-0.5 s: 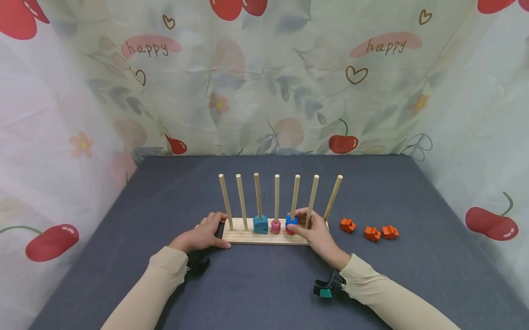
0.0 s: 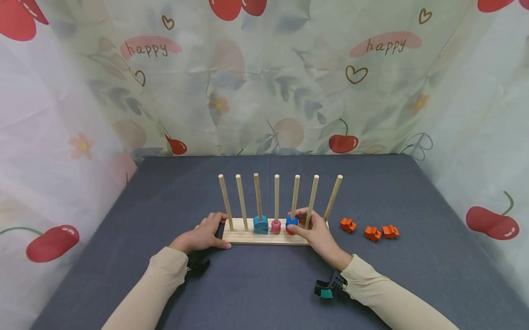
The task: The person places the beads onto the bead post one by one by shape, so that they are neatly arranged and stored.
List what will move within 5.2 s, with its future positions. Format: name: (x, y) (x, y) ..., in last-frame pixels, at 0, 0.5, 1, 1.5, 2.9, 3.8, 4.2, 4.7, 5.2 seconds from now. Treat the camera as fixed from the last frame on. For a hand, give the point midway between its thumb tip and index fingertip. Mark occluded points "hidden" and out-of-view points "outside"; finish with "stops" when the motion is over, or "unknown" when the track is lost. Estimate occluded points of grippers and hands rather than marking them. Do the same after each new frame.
orange cross-shaped bead: (348, 225) (348, 225) (348, 225) (348, 225) (353, 181) (338, 156) (322, 166) (316, 179) (313, 197)
right hand: (290, 219) (300, 221) (326, 225) (343, 205) (342, 181) (332, 156) (318, 165) (310, 178) (308, 197)

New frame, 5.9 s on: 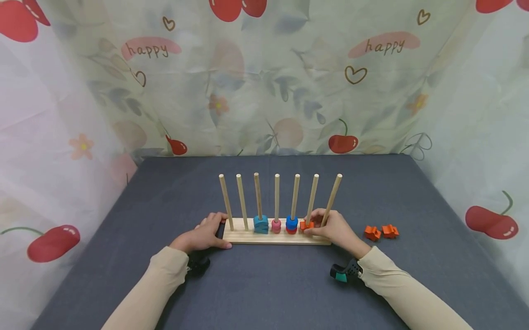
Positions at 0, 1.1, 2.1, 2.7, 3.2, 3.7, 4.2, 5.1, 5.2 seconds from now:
orange cross-shaped bead: (390, 231) (390, 231) (390, 230) (389, 219) (378, 189) (359, 163) (331, 164) (319, 171) (318, 172)
right hand: (304, 224) (321, 213) (377, 229) (376, 220) (366, 188) (352, 163) (327, 164) (316, 170) (314, 172)

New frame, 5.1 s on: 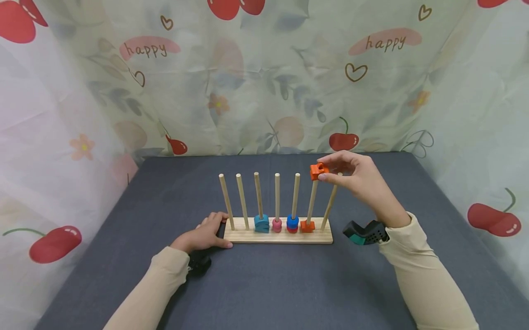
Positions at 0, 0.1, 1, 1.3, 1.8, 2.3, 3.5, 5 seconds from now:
orange cross-shaped bead: (320, 171) (319, 171) (309, 215) (308, 219) stops
orange cross-shaped bead: (374, 231) (374, 231) (374, 231) (374, 231) (374, 231) (374, 231) (369, 216) (325, 163)
right hand: (317, 169) (315, 171) (310, 213) (309, 218) (311, 214) (347, 204) (360, 217) (321, 163)

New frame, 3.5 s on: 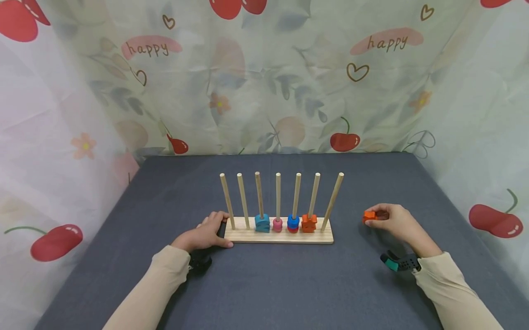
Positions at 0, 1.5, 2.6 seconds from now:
orange cross-shaped bead: (370, 216) (327, 162) (311, 209)
right hand: (360, 217) (322, 163) (309, 205)

